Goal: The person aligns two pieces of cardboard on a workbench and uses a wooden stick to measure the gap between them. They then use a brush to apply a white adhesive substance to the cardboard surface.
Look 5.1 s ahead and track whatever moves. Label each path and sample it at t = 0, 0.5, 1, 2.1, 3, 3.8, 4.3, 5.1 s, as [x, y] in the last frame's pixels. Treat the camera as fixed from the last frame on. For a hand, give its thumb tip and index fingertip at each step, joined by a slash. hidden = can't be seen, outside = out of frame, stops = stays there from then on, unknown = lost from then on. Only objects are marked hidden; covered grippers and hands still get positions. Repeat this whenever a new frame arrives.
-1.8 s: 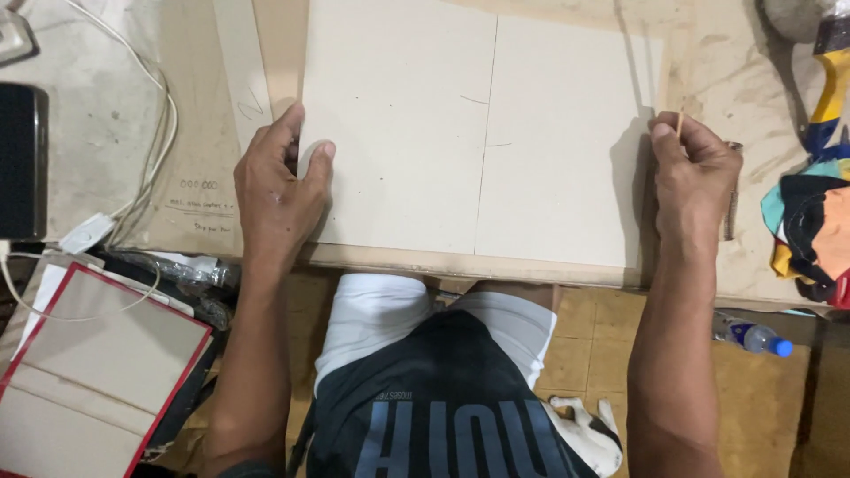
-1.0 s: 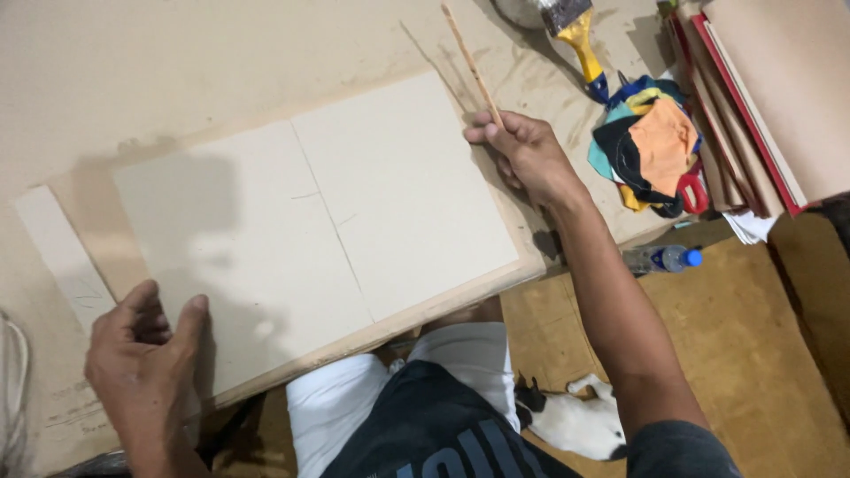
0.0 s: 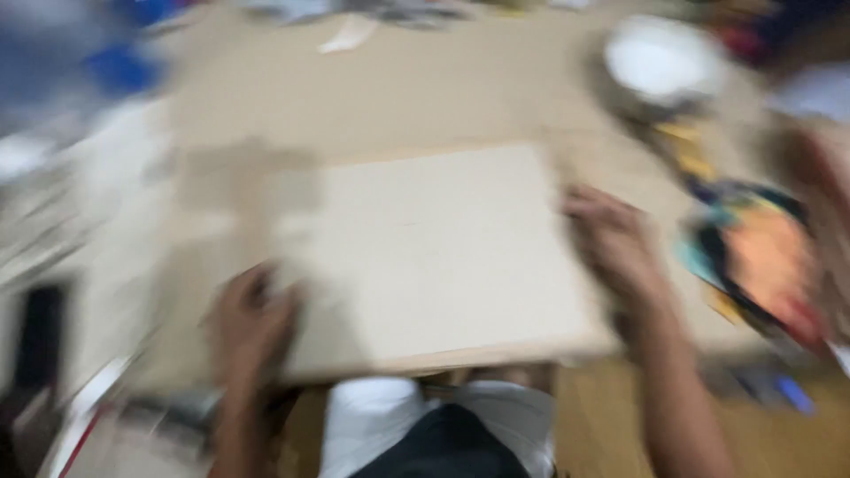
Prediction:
thin wooden stick: hidden hidden hidden [583, 178] [542, 219] [524, 213] [548, 213] [619, 212]
narrow cardboard strip: [212, 243] [206, 248] [190, 235] [355, 240] [355, 240] [352, 229] [358, 230] [361, 242]
grey cardboard panel: [359, 266] [359, 266] [359, 266] [359, 266] [359, 266] [339, 256] stops
grey cardboard panel: [498, 250] [498, 250] [498, 250] [498, 250] [476, 245] [481, 239] [481, 239] [485, 247]
left hand: [296, 290]/[272, 268] [233, 284]/[212, 261] [195, 239]/[186, 234] [273, 286]/[265, 266] [397, 310]/[375, 264] [433, 353]/[425, 283] [429, 359]/[425, 292] [371, 317]/[345, 273]
right hand: [582, 207]/[565, 211] [553, 207]/[560, 201] [562, 208]/[563, 205] [586, 220]/[570, 213] [506, 280]/[563, 238] [517, 277]/[542, 224] [532, 263]/[553, 222] [612, 236]/[597, 225]

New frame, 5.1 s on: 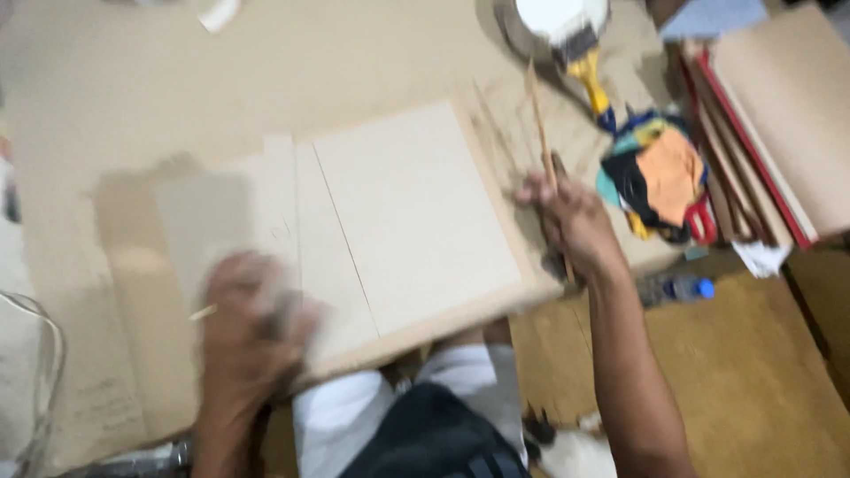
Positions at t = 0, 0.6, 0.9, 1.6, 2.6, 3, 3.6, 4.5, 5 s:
thin wooden stick: [546, 153] [516, 164] [521, 161] [512, 160] [435, 182] [411, 202] [408, 209] [325, 233] [325, 241]
narrow cardboard strip: [282, 232] [282, 232] [282, 232] [282, 232] [182, 262] [197, 259] [203, 262] [140, 294] [140, 294]
grey cardboard panel: [266, 259] [266, 259] [266, 259] [266, 259] [251, 267] [261, 263] [268, 262] [190, 289] [190, 289]
left hand: [309, 313]/[270, 272] [178, 303]/[165, 283] [192, 302]/[170, 281] [213, 302]/[184, 282] [202, 319]/[139, 308] [253, 315]/[154, 287] [260, 303]/[151, 281] [327, 301]/[337, 257] [363, 328]/[346, 259]
right hand: [542, 178]/[527, 170] [520, 200]/[503, 187] [522, 198]/[507, 186] [528, 192]/[513, 187] [448, 224]/[446, 213] [434, 228]/[429, 219] [430, 231]/[420, 220] [343, 255]/[342, 242] [392, 263]/[401, 225]

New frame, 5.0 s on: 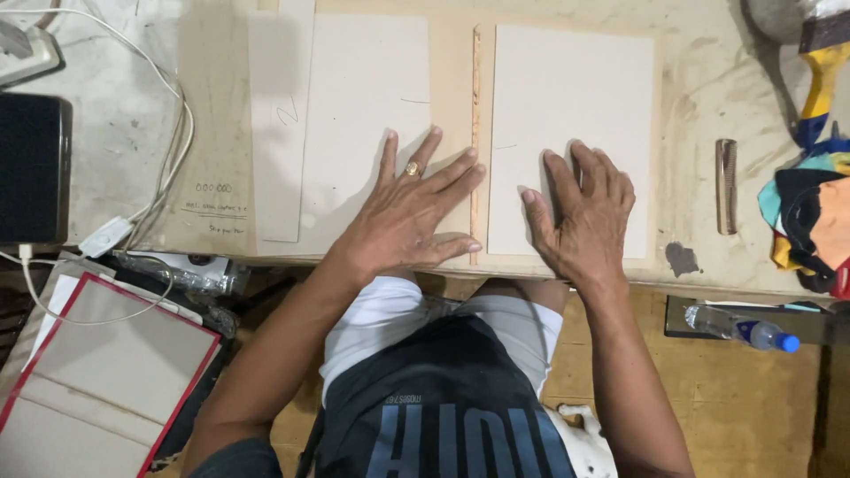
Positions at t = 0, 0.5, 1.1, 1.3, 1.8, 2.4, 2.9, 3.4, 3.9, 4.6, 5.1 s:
thin wooden stick: [475, 143] [487, 139] [485, 141] [483, 148] [482, 147] [489, 146] [492, 145] [490, 137] [488, 155] [488, 143] [488, 144]
narrow cardboard strip: [287, 117] [287, 117] [287, 117] [287, 117] [287, 117] [294, 119] [292, 113] [277, 93] [470, 129] [453, 136] [467, 137]
left hand: [478, 246]/[483, 171] [488, 238]/[492, 157] [485, 243]/[492, 141] [488, 241]/[496, 125] [465, 219]/[463, 115] [330, 185]/[254, 131] [305, 167]/[236, 110] [298, 139]/[293, 93] [456, 189]/[460, 175] [441, 190]/[445, 161] [449, 182]/[455, 155]
right hand: [526, 194]/[546, 159] [526, 195]/[544, 159] [522, 199]/[543, 157] [520, 198]/[540, 161] [479, 203]/[483, 172] [488, 193]/[488, 176] [484, 199]/[488, 175] stops

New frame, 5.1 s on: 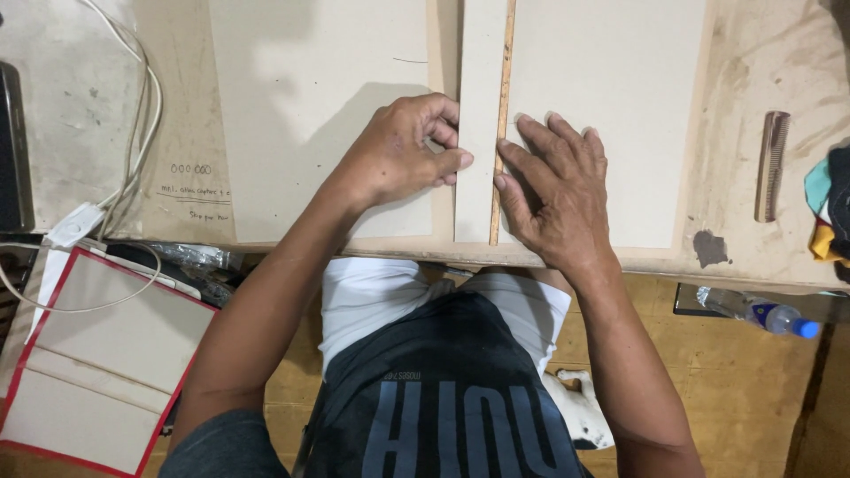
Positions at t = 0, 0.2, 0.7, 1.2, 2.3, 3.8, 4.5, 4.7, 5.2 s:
left hand: [458, 159]/[465, 126] [459, 160]/[466, 127] [460, 160]/[467, 125] [463, 159]/[466, 126] [471, 156]/[465, 135] [450, 129]/[475, 39] [495, 67]/[505, 14] stops
right hand: [498, 178]/[500, 150] [498, 178]/[499, 150] [500, 177]/[499, 150] [499, 176]/[499, 149] [476, 215]/[499, 146] stops

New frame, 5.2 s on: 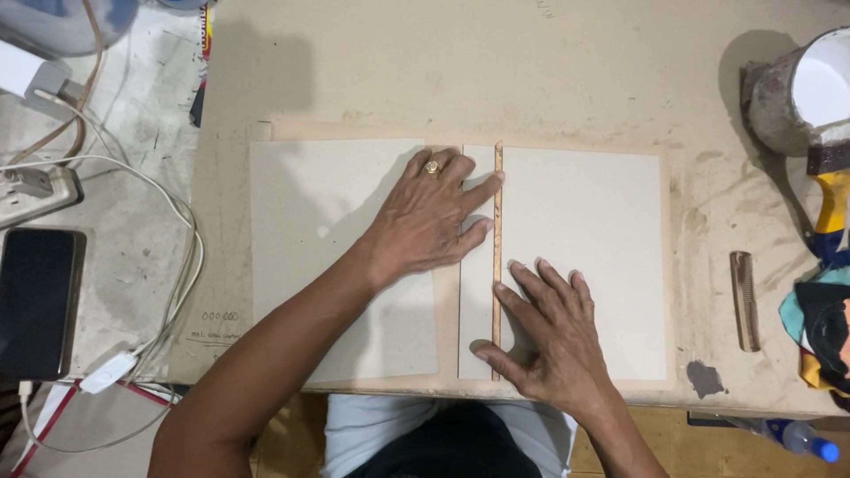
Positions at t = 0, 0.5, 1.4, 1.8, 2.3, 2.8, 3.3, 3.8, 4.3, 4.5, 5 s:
thin wooden stick: [498, 259] [495, 240] [493, 240] [490, 251] [493, 257] [495, 253] [495, 249] [491, 254] [495, 144] [475, 112] [450, 106]
left hand: [487, 223]/[497, 180] [492, 279]/[503, 176] [484, 280]/[496, 173] [484, 284]/[490, 183] [485, 285]/[491, 182] [503, 187]/[493, 142] [496, 185]/[498, 144] [506, 188]/[503, 139] [399, 15]/outside [353, 20]/[336, 14] [341, 90]/[324, 70]
right hand: [479, 353]/[496, 287] [481, 364]/[496, 285] [485, 369]/[492, 290] [481, 366]/[488, 290] [484, 366]/[492, 289] [488, 367]/[495, 295] [488, 370]/[495, 293] [488, 370]/[496, 295] [546, 326]/[553, 261] [575, 264]/[577, 225] [536, 272]/[532, 254]

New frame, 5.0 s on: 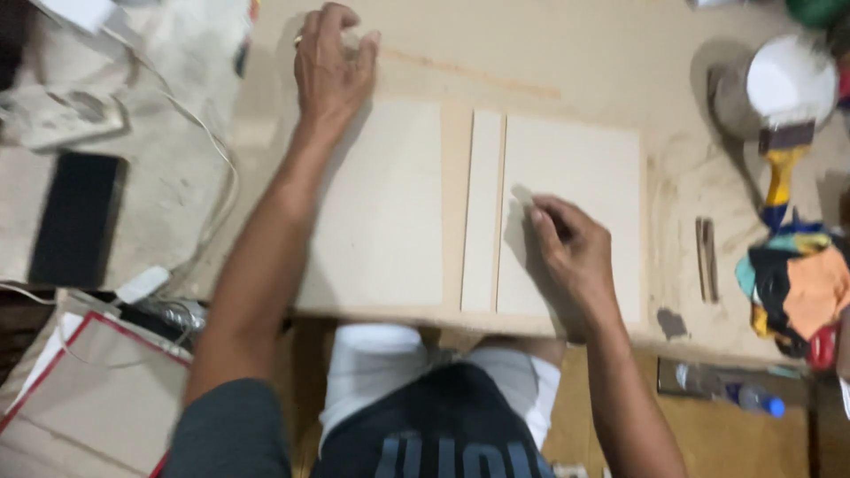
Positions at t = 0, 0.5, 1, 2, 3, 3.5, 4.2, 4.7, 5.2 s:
narrow cardboard strip: [482, 211] [482, 211] [474, 212] [384, 220] [356, 190] [401, 187] [416, 184] stops
grey cardboard panel: [368, 200] [368, 200] [369, 203] [347, 220] [370, 202] [410, 202] [428, 199] stops
left hand: [375, 48]/[361, 30] [390, 233]/[381, 196] [401, 264]/[381, 220] [364, 223]/[353, 185] [362, 255]/[269, 174] [381, 242]/[321, 162] [393, 238]/[344, 168] stops
right hand: [537, 213]/[533, 201] [532, 227]/[524, 209] [468, 247]/[497, 190] [406, 288]/[405, 279] [583, 244]/[629, 227] stops

